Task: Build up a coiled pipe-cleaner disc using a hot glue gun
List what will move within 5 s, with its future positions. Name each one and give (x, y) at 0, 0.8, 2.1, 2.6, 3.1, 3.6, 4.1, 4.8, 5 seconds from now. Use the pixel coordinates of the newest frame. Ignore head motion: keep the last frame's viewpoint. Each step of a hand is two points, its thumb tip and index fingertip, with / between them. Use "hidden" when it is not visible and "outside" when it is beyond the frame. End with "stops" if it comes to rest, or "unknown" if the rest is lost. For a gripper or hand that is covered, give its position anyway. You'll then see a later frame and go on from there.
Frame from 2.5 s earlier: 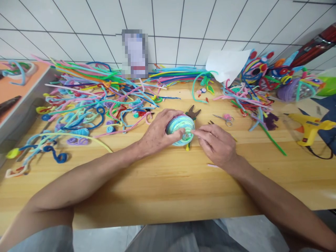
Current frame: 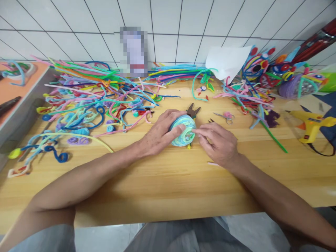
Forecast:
left hand: (184, 128)/(189, 116) (186, 132)/(187, 118) (184, 130)/(185, 116) (184, 135)/(188, 117) (185, 136)/(185, 119) (184, 132)/(186, 116) stops

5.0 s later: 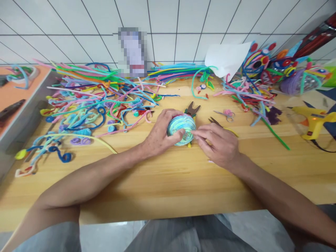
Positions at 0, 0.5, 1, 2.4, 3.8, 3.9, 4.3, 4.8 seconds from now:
yellow hot glue gun: (316, 118) (316, 118) (316, 118) (317, 108) (211, 147) (211, 147) (212, 148) (214, 149)
left hand: (184, 131)/(184, 116) (182, 131)/(182, 116) (181, 129)/(180, 115) (178, 122)/(176, 113) (181, 125)/(180, 114) stops
right hand: (197, 135)/(190, 134) (198, 135)/(190, 133) (224, 138)/(212, 112) (281, 114)/(284, 117) (215, 146)/(205, 140) (214, 146)/(206, 140) (213, 147)/(208, 142) (213, 148)/(209, 143)

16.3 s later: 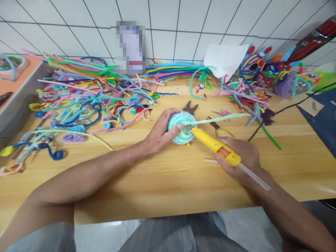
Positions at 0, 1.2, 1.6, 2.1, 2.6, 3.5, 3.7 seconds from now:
yellow hot glue gun: (217, 146) outside (332, 116) (295, 120) stops
left hand: (182, 125)/(180, 113) (183, 126)/(179, 115) (183, 130)/(179, 115) (184, 132)/(183, 116) (185, 133)/(184, 117) (186, 138)/(185, 116) (184, 138)/(185, 116)
right hand: (214, 147)/(210, 143) (328, 114)/(318, 131) unknown

